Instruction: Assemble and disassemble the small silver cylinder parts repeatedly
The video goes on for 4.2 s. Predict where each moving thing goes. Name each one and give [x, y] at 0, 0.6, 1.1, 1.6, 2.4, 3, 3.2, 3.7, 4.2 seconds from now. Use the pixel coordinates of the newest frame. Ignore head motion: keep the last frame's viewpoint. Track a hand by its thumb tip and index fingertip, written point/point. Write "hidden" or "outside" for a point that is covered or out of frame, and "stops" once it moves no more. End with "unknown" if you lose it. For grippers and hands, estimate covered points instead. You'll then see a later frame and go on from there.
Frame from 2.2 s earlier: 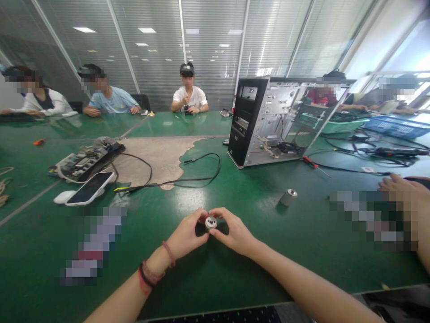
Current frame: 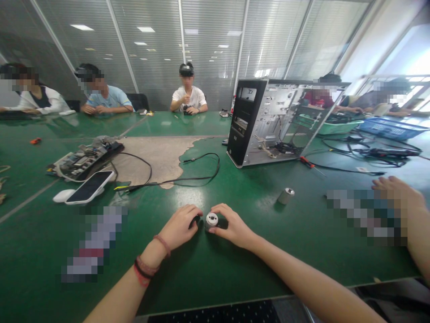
silver metal cylinder: [212, 222] [299, 204] [297, 209] stops
silver metal cylinder: [286, 196] [286, 196] [286, 196] [286, 196] [286, 196] [283, 195] [263, 192] [211, 215] [210, 222]
tiny metal insert: hidden [218, 227] [218, 227] [237, 212] [298, 203] hidden hidden hidden hidden
left hand: [194, 223]/[203, 219] [194, 222]/[204, 217] [195, 222]/[203, 219] [196, 223]/[204, 219] [195, 224]/[203, 220] [195, 224]/[202, 221] [195, 225]/[203, 222] [204, 225]/[205, 213] [209, 229]/[210, 219]
right hand: [210, 232]/[210, 217] [294, 208]/[296, 200] [263, 212]/[264, 200] [241, 215]/[239, 215] [301, 206]/[300, 205] [281, 193]/[286, 192] [263, 193]/[265, 187] [212, 222]/[210, 208] [213, 227]/[212, 215]

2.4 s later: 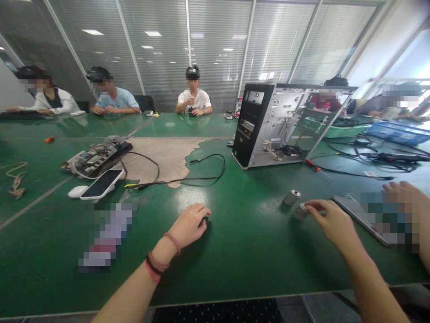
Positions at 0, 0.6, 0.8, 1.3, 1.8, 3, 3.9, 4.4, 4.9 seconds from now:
silver metal cylinder: [292, 197] [290, 196] [270, 192] [221, 212] [220, 218] [225, 215] [228, 213] [229, 212] [227, 215]
left hand: [203, 222]/[211, 218] [203, 222]/[210, 218] [204, 222]/[211, 219] [212, 222]/[213, 211] [217, 226]/[218, 217] [219, 215]/[217, 219] stops
right hand: [308, 208]/[307, 207] [288, 194]/[292, 194] [269, 193]/[271, 188] [221, 220]/[218, 206] [222, 225]/[220, 213] [225, 208]/[219, 213] [227, 207]/[221, 215] [228, 206]/[225, 214] [227, 210]/[228, 208]

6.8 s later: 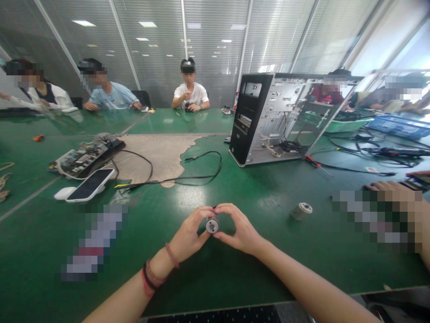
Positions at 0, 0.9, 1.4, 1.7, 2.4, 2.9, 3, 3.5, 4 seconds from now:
silver metal cylinder: [212, 225] [216, 226] [212, 223] [211, 225] [205, 212] [212, 221] stops
left hand: [213, 229]/[215, 218] [214, 236]/[216, 219] [213, 235]/[214, 221] [214, 234]/[214, 218] [206, 215]/[210, 205] [212, 231]/[215, 218] stops
right hand: [216, 235]/[216, 213] [216, 238]/[217, 213] [217, 238]/[216, 213] [218, 233]/[215, 210] [220, 223]/[216, 202] [217, 228]/[213, 212] [216, 229]/[212, 214] [216, 221]/[211, 219] [215, 218]/[212, 217]

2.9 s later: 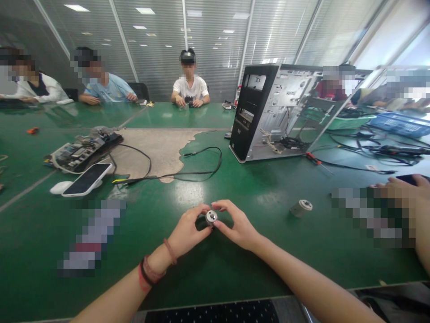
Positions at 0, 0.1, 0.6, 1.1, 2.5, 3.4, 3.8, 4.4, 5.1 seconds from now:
silver metal cylinder: [212, 218] [211, 219] [208, 221] [210, 220] [211, 221] [227, 206] [280, 184] hidden hidden
tiny metal insert: hidden hidden [212, 215] [211, 213] hidden [219, 225] [219, 225] [219, 225] [269, 178]
left hand: [211, 227]/[215, 215] [210, 227]/[214, 216] [210, 228]/[213, 216] [210, 228]/[213, 214] [194, 221]/[204, 215] [194, 221]/[205, 214] [195, 221]/[205, 217] stops
right hand: [216, 224]/[213, 208] [216, 226]/[211, 210] [216, 218]/[210, 215] [215, 215]/[211, 214] [211, 230]/[209, 216] [227, 213]/[226, 200] [277, 184]/[280, 180] [264, 186]/[264, 177] [272, 182]/[269, 180]

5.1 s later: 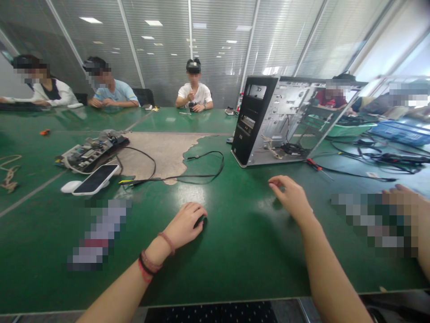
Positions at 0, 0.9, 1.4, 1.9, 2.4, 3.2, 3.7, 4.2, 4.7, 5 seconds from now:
silver metal cylinder: [302, 212] [302, 212] [302, 213] [235, 211] [215, 219] [214, 218] [214, 217] [216, 215] [224, 212] [225, 212]
tiny metal insert: [269, 182] [286, 189] hidden hidden hidden hidden hidden hidden hidden hidden
left hand: [201, 222]/[208, 219] [201, 223]/[208, 220] [201, 223]/[207, 220] [206, 222]/[212, 215] [217, 228]/[210, 217] [216, 223]/[215, 214] [211, 213]/[212, 217] [209, 213]/[212, 216] [205, 209]/[208, 212] [205, 209]/[207, 210]
right hand: [272, 186]/[270, 184] [289, 190]/[289, 189] [302, 216]/[308, 202] [237, 215]/[237, 201] [215, 222]/[216, 207] [219, 213]/[215, 206] [218, 210]/[215, 208] [219, 207]/[215, 209] [224, 203]/[216, 210] [225, 205]/[219, 210]

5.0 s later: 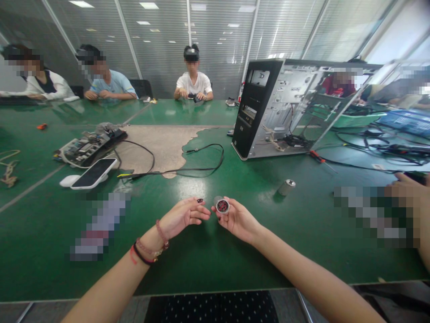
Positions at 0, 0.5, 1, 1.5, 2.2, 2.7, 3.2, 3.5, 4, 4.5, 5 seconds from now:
silver metal cylinder: [222, 205] [221, 205] [217, 207] [213, 212] [213, 213] [212, 215] [212, 215] [213, 215] [212, 216] [212, 217] [210, 219]
tiny metal insert: hidden hidden hidden hidden hidden hidden [212, 210] [221, 202] [221, 220] hidden hidden
left hand: [203, 203]/[205, 203] [204, 203]/[204, 203] [206, 205]/[206, 204] [211, 222]/[212, 211] [212, 222]/[214, 210] [212, 223]/[213, 214] [213, 224]/[215, 213] [212, 225]/[214, 213] [208, 230]/[210, 209] [208, 230]/[210, 211] [207, 228]/[208, 213]
right hand: [223, 198]/[217, 203] [224, 199]/[219, 202] [222, 201]/[223, 197] [215, 221]/[213, 208] [214, 222]/[216, 198] [214, 220]/[212, 210] [216, 213]/[212, 212] [225, 203]/[222, 203] [222, 220]/[220, 222] [216, 225]/[212, 207] [211, 228]/[207, 213]

